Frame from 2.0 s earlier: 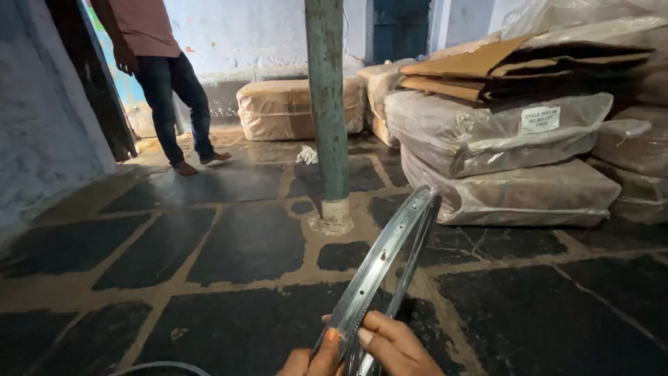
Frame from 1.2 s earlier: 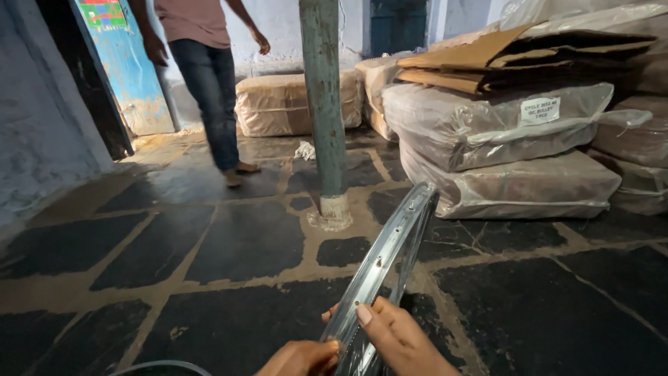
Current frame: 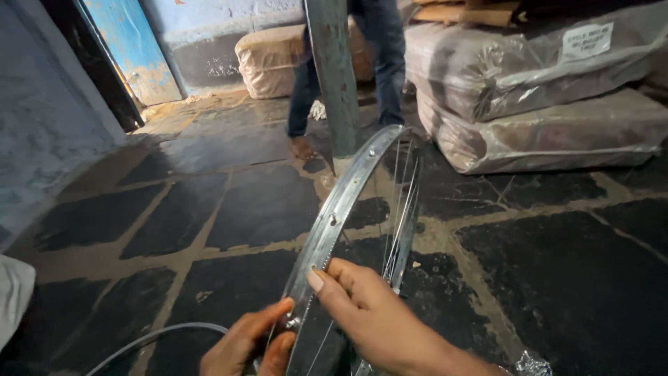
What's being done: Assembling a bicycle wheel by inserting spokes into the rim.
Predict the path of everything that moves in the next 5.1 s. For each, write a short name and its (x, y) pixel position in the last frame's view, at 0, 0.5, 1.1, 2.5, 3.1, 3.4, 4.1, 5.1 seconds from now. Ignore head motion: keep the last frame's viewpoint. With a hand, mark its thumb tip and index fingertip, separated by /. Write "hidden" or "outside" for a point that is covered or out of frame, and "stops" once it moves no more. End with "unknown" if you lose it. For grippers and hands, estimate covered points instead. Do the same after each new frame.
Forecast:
silver spoked bicycle wheel: (353, 256) (362, 258) (350, 253) (329, 260) (332, 259) (330, 260) (345, 260) (337, 263)
left hand: (290, 328)/(283, 306) (271, 336)/(261, 317) (284, 327)/(283, 310) (287, 333)/(290, 314) (282, 332)/(289, 300) (274, 328)/(281, 309) (285, 330)/(284, 315) unknown
right hand: (311, 280)/(295, 294) (325, 296)/(304, 303) (309, 318)/(286, 306) (303, 279)/(275, 290) (299, 278)/(274, 290) (297, 312)/(276, 300) (299, 314)/(302, 301) outside/(369, 375)

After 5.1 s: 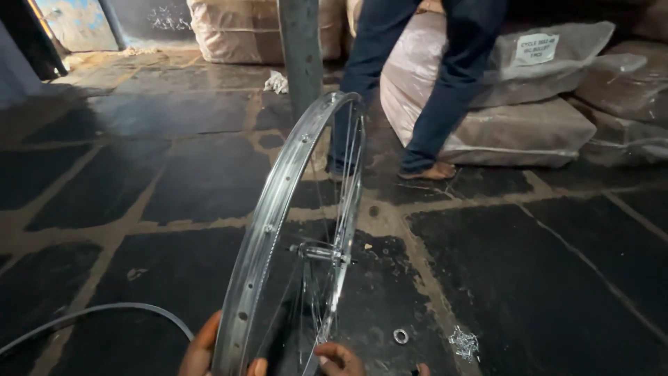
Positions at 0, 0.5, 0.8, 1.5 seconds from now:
right hand: (324, 359)/(322, 348) (297, 333)/(289, 291) (278, 345)/(280, 307) (313, 304)/(315, 287)

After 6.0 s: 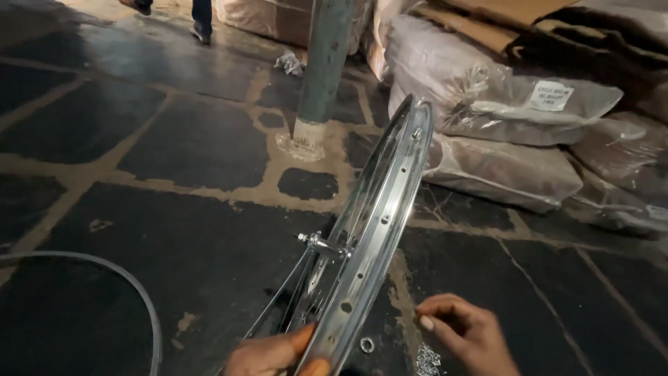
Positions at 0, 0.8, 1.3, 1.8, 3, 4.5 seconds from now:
silver spoked bicycle wheel: (360, 240) (343, 242) (351, 227) (358, 233) (348, 219) (351, 228)
right hand: (427, 322)/(422, 313) (334, 369)/(321, 318) (314, 354)/(326, 328) (316, 363)/(312, 337) (310, 309)/(301, 287) (291, 323)/(287, 304)

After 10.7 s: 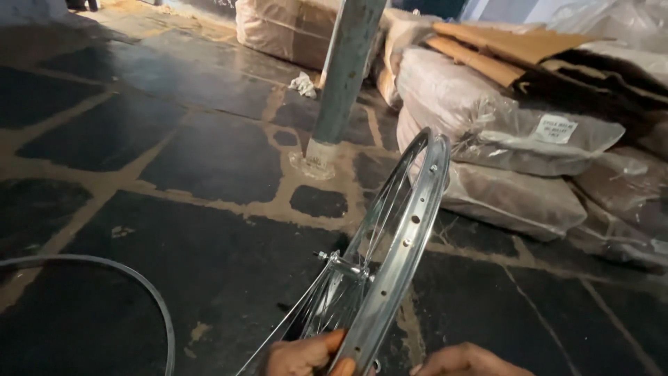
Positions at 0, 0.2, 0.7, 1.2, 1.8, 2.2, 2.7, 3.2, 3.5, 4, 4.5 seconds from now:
left hand: (350, 353)/(353, 330) (355, 362)/(363, 323) (357, 371)/(360, 365) (348, 369)/(331, 347) (334, 345)/(339, 320) (332, 334)/(330, 315) (307, 338)/(288, 319) (318, 351)/(314, 325) (314, 351)/(321, 333) (317, 342)/(303, 316) (315, 351)/(317, 336)
right hand: outside/(435, 374) (396, 365)/(396, 348) (362, 367)/(355, 337) (342, 367)/(336, 346) (378, 329)/(377, 317) (344, 314)/(332, 306) (344, 313)/(333, 309) (344, 317)/(335, 312) (346, 317)/(335, 311) (344, 320)/(336, 316) (344, 322)/(335, 317)

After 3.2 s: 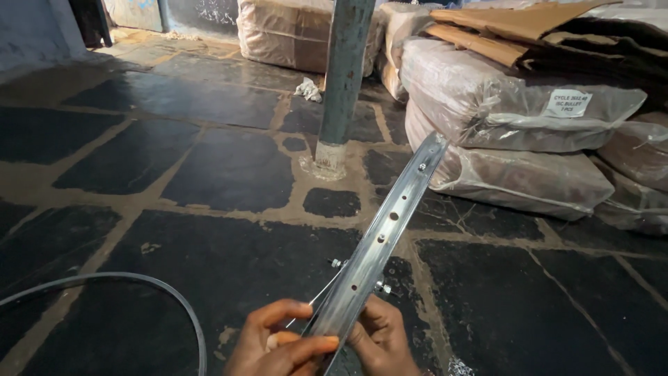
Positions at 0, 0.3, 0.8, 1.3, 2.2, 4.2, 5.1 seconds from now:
silver spoked bicycle wheel: (372, 254) (371, 252) (373, 256) (372, 256) (371, 255) (347, 252) (343, 257)
left hand: (321, 358)/(315, 331) (316, 357)/(320, 340) (320, 348)/(305, 322) (319, 357)/(319, 342) (312, 355)/(312, 344) (289, 370)/(278, 317) (308, 361)/(295, 302)

